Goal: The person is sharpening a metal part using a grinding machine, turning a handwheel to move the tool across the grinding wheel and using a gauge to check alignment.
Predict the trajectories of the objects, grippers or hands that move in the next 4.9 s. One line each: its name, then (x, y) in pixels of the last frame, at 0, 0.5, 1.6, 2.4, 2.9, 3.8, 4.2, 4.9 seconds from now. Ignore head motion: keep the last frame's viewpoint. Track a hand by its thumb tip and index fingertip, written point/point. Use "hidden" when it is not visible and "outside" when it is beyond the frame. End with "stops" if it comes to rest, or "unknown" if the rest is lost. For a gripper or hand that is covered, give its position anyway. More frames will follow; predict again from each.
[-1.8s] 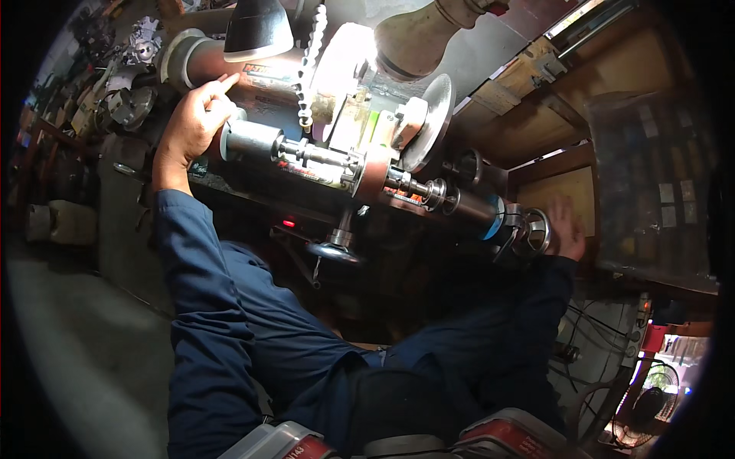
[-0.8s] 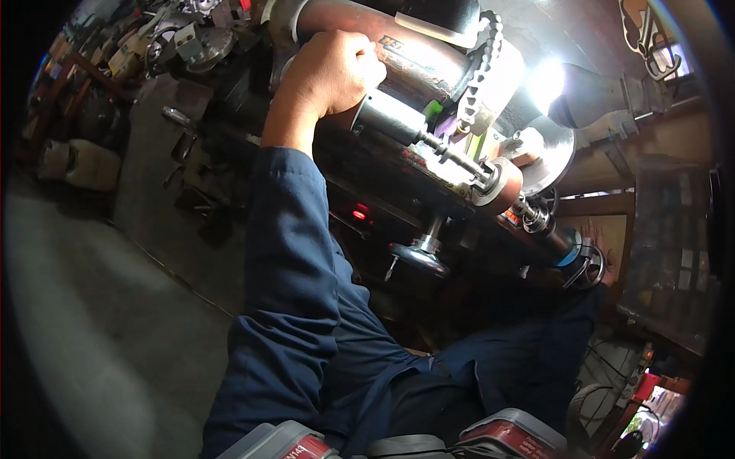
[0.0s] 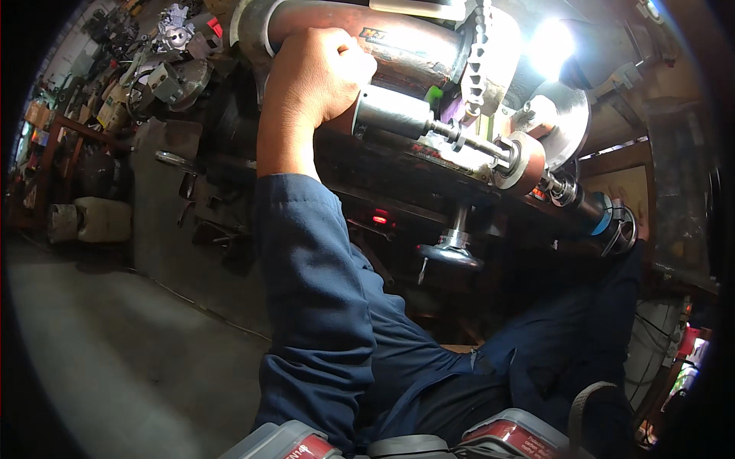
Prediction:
left hand: (362, 56)/(348, 55) (359, 53)/(352, 57) (242, 84)/(253, 95) (237, 49)/(284, 43) (235, 52)/(258, 50) (321, 166)/(324, 171) (320, 171)/(325, 174) (254, 135)/(250, 132)
right hand: (646, 207)/(637, 199) (645, 208)/(637, 200) (370, 249)/(357, 239) (349, 287)/(338, 271) (356, 237)/(344, 232) (332, 177)/(329, 172) (337, 180)/(329, 172) (339, 179)/(331, 186)

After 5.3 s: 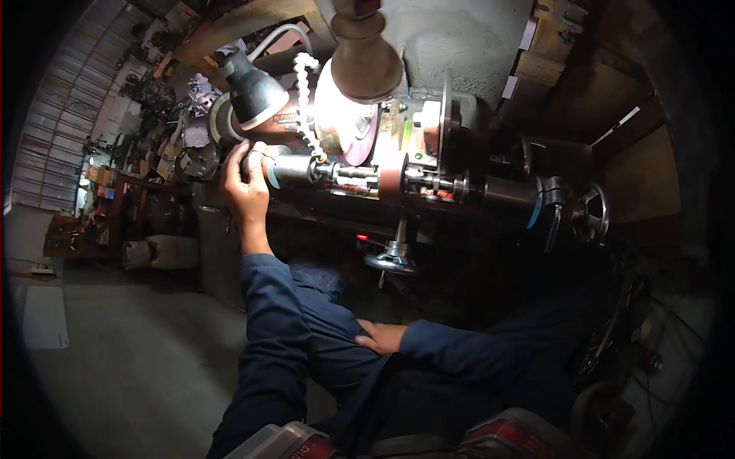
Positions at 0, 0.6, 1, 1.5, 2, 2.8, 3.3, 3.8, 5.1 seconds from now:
chrome handwheel with crank handle: (390, 263) (390, 263) (390, 263) (390, 270) (410, 262) (403, 264) (402, 265) (408, 257) (415, 249)
steel locking lever: (246, 168) (247, 187) (242, 217) hidden hidden hidden hidden hidden hidden
left hand: (254, 155)/(249, 146) (254, 173)/(251, 168) (246, 204)/(240, 197) (363, 248)/(389, 261) (381, 258)/(410, 260) (358, 259)/(366, 241) (362, 233)/(375, 221) (374, 245)/(381, 237) (405, 274)/(404, 244)
right hand: (357, 337)/(357, 318) (632, 185)/(619, 174) (545, 144)/(543, 135) (524, 184)/(524, 192) (530, 178)/(530, 183) (524, 164)/(518, 152) (530, 182)/(531, 189) (523, 199)/(523, 209) (525, 183)/(516, 177)

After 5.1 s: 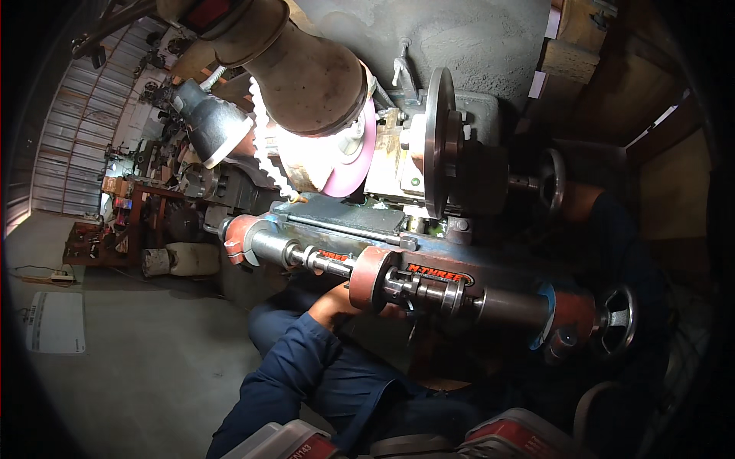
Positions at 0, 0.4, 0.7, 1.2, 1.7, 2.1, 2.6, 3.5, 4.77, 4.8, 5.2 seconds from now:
chrome handwheel with crank handle: (402, 311) (402, 309) (394, 310) (404, 312) (408, 312) (409, 308) (408, 310) (408, 311) (413, 286) (406, 293) (393, 297)
left hand: (402, 320)/(407, 282) (403, 311)/(409, 292) (388, 315)/(399, 286) (394, 311)/(402, 291) (398, 311)/(402, 292) (399, 310)/(403, 295) (402, 309)/(408, 301) (407, 309)/(408, 299) (386, 271)/(387, 264) (394, 279)/(387, 265) (440, 303)/(444, 306)
right hand: (558, 204)/(547, 195) (563, 219)/(556, 223) (558, 207)/(549, 199) (562, 215)/(560, 213) (566, 215)/(562, 214) (565, 168)/(559, 157) (561, 183)/(558, 174) (567, 188)/(560, 178) (619, 277)/(618, 270) (625, 277)/(626, 273) (632, 304)/(641, 290)

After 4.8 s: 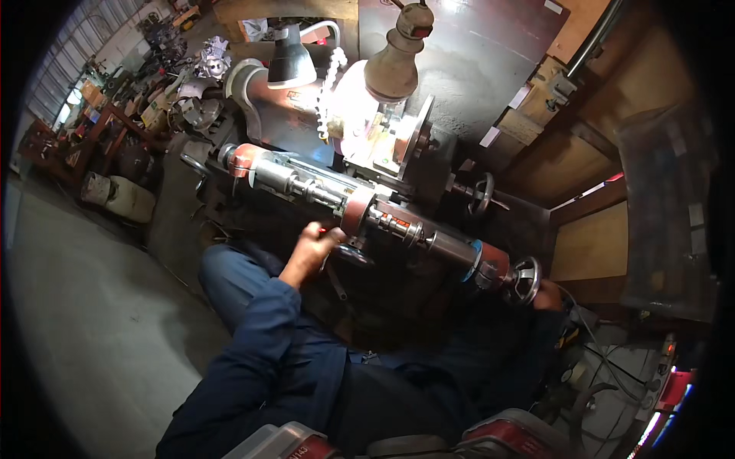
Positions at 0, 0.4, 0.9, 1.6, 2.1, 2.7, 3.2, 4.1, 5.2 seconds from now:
grey cloth rag: hidden hidden hidden hidden (503, 441) (617, 411) (445, 266) (411, 148) (408, 164)
left hand: (337, 245)/(332, 234) (372, 273)/(375, 276) (302, 256)/(300, 247) (235, 249)/(229, 244) (317, 291)/(319, 269) (410, 351)/(424, 330) (416, 245)/(412, 243) (414, 152)/(407, 140) (410, 166)/(410, 159)
right hand: (528, 283)/(529, 283) (534, 298)/(543, 290) (528, 332)/(529, 342) (533, 426)/(544, 427) (496, 445)/(496, 450) (619, 419)/(621, 413) (489, 283)/(491, 264) (427, 137)/(435, 132) (426, 151)/(419, 136)

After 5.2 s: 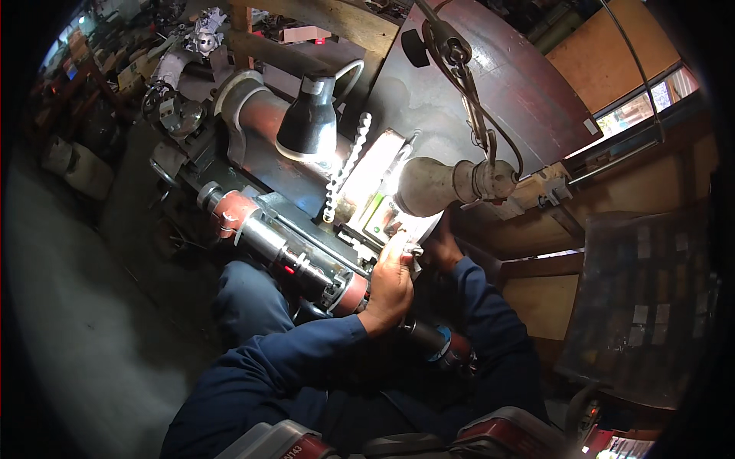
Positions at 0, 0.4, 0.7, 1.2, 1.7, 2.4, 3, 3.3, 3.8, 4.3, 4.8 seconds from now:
grey cloth rag: (407, 248) (409, 247) (409, 249) (409, 251) (408, 250) (406, 253) (493, 231) (427, 210) (429, 206) (447, 180) (428, 178)
large round steel disc: (423, 224) (425, 224) (426, 223) (425, 224) (423, 223) (419, 224) (435, 221) (431, 203) (412, 223) (428, 213) (414, 205)
left hand: (409, 254)/(408, 241) (406, 254)/(408, 245) (405, 254)/(408, 244) (404, 254)/(407, 245) (402, 255)/(404, 247) (402, 253)/(406, 255) (430, 265)/(427, 246) (397, 256)/(394, 248) (415, 249)/(398, 239) (405, 249)/(393, 241) (400, 243)/(390, 232)
right hand: (424, 233)/(417, 207) (429, 227)/(433, 201) (435, 213)/(421, 207) (428, 225)/(428, 203) (438, 212)/(413, 205) (437, 219)/(420, 208) (477, 242)/(493, 218) (405, 252)/(403, 239) (427, 198)/(426, 187) (437, 174)/(431, 170) (417, 181)/(413, 179)

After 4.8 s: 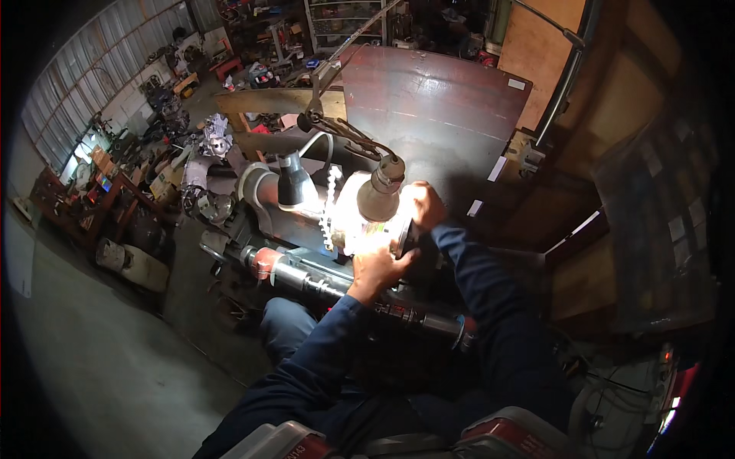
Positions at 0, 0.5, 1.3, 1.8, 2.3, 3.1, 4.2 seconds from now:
grey cloth rag: (409, 197) (410, 196) (420, 190) (409, 195) (435, 192) (421, 192) (538, 361)
large round steel disc: (402, 221) (408, 225) (413, 221) (399, 224) (422, 224) (412, 227) (409, 231)
left hand: (403, 256)/(393, 250) (408, 258)/(399, 251) (409, 251)/(401, 244) (397, 255)/(390, 251) (418, 261)/(408, 255) (408, 254)/(400, 246) (311, 324)/(309, 318)
right hand: (400, 202)/(399, 203) (413, 196)/(411, 197) (423, 180)/(413, 187) (399, 203)/(398, 193) (430, 185)/(420, 193) (415, 183)/(409, 192) (549, 359)/(547, 361)

